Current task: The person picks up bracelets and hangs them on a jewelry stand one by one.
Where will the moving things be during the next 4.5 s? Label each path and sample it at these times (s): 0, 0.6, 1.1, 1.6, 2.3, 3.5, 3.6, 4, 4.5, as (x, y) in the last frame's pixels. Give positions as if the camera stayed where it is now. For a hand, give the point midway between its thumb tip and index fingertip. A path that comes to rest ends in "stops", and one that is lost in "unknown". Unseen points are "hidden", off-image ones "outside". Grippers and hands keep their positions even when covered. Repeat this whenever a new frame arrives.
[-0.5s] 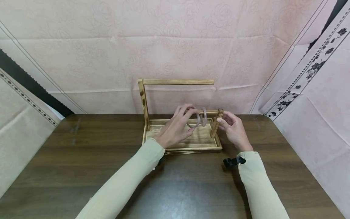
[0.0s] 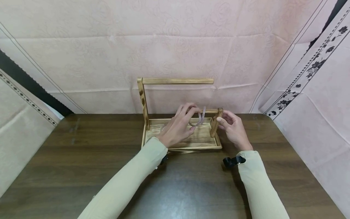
left hand: (196, 120) (192, 119) (189, 119) (177, 119) (147, 110) (146, 106) (146, 106) (146, 109) (145, 110)
right hand: (216, 115) (216, 116) (216, 116) (216, 116) (216, 115) (209, 128) (203, 133) (189, 141) (178, 142)

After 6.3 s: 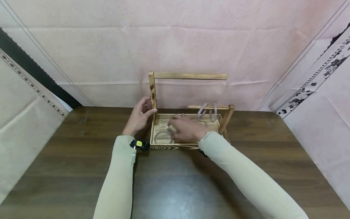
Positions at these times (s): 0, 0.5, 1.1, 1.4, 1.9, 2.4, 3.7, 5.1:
translucent pale pink bangle: (174, 127) (174, 127) (174, 127) (174, 127) (175, 127) (176, 128) (178, 131) (183, 129)
right hand: (168, 131) (168, 132) (168, 131) (169, 134) (169, 133) (172, 136) (172, 133) (178, 132)

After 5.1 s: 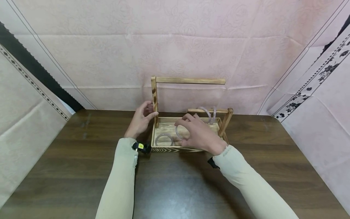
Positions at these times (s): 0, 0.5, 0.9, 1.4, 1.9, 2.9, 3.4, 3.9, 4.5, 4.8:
translucent pale pink bangle: (183, 131) (187, 130) (191, 128) (196, 123) (202, 120) (210, 113) (216, 109) (220, 104) (223, 100) (224, 96)
right hand: (178, 134) (180, 131) (184, 129) (189, 124) (195, 120) (204, 113) (209, 109) (213, 103) (217, 98) (218, 96)

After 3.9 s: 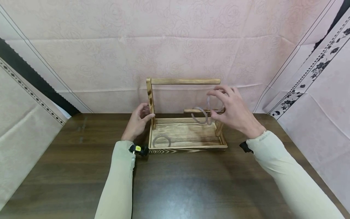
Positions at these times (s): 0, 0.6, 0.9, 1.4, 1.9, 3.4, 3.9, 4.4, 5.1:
translucent pale pink bangle: (216, 103) (219, 99) (219, 96) (219, 91) (216, 88) (207, 87) (205, 87) (200, 88) (195, 88)
right hand: (209, 103) (212, 97) (213, 95) (213, 91) (210, 89) (201, 89) (199, 89) (194, 90) (189, 90)

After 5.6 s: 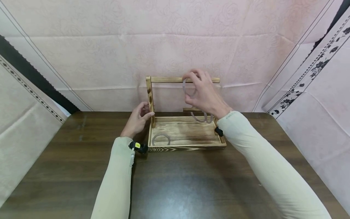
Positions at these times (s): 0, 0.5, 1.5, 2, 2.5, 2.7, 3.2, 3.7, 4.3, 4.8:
translucent pale pink bangle: (189, 87) (186, 87) (176, 86) (173, 81) (174, 85) stops
right hand: (184, 88) (180, 88) (169, 87) (168, 81) (175, 87) (178, 88) (180, 96) (180, 111) (173, 125) (165, 130)

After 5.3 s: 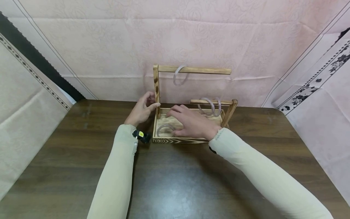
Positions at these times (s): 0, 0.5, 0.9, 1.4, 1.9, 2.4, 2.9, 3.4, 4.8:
translucent pale pink bangle: (166, 132) (166, 132) (166, 132) (166, 132) (166, 132) (165, 127) (164, 126) (165, 126) (174, 125)
right hand: (168, 125) (166, 125) (165, 127) (163, 131) (162, 131) (162, 131) (160, 130) (162, 131) (169, 128)

